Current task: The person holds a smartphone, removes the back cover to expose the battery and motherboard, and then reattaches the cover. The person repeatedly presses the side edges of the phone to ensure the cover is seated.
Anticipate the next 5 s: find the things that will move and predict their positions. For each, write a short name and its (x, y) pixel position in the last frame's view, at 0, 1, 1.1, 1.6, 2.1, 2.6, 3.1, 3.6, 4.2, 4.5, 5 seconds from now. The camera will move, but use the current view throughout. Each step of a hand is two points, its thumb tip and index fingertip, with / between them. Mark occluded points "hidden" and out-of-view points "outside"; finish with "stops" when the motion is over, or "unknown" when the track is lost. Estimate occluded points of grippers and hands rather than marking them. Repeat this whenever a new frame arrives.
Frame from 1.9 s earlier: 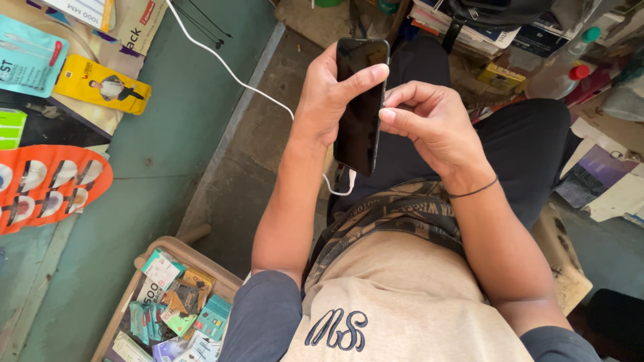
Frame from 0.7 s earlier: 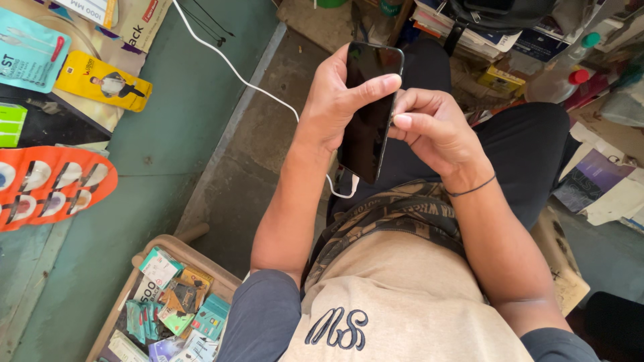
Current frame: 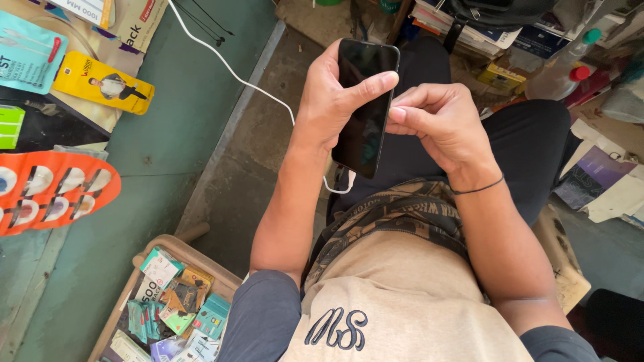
left hand: (389, 80)/(377, 58) (388, 78)/(374, 58) (387, 78)/(372, 58) (374, 73)/(370, 60) stops
right hand: (398, 110)/(397, 108) (397, 109)/(395, 107) (395, 109)/(394, 108) (394, 109)/(402, 65) (398, 125)/(381, 87) (399, 136)/(379, 107) (396, 94)/(396, 90) (391, 106)/(391, 99) (395, 103)/(389, 99) stops

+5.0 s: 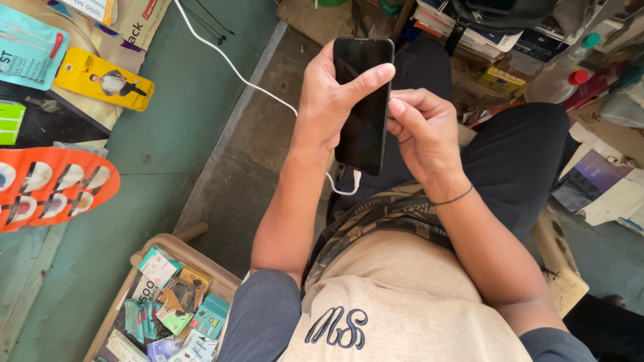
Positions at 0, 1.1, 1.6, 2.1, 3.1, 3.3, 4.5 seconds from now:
black smartphone: (363, 106) (363, 103) (363, 103) (362, 103) (364, 102) (366, 102) (365, 92)
left hand: (385, 71)/(372, 58) (392, 74)/(370, 56) (394, 72)/(370, 54) (392, 73)/(369, 57) (394, 69)/(369, 55) (396, 72)/(372, 57) (365, 30)/(353, 44)
right hand: (397, 102)/(393, 98) (398, 99)/(393, 99) (397, 99)/(393, 97) (394, 98)/(391, 97) (395, 94)/(393, 97) (397, 94)/(395, 98) (379, 114)/(380, 84)

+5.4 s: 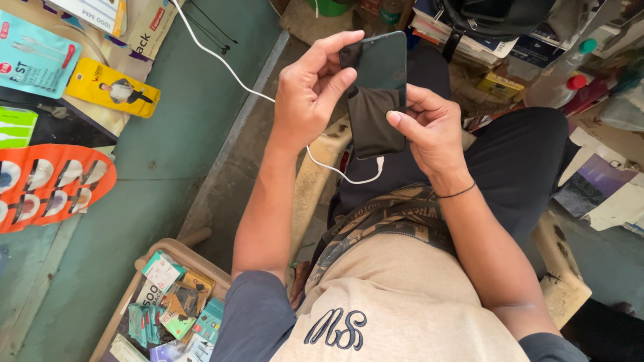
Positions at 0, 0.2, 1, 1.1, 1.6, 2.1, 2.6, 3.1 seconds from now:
left hand: (351, 76)/(352, 38) (351, 72)/(353, 37) (385, 159)/(337, 57) (392, 156)/(339, 60) (386, 151)/(339, 48) (383, 71)/(334, 48) (383, 93)/(335, 46) (378, 130)/(348, 43)
right hand: (391, 118)/(392, 86) (387, 120)/(390, 89) (390, 114)/(394, 84) (388, 115)/(393, 84) (391, 113)/(393, 86) (395, 109)/(389, 99) stops

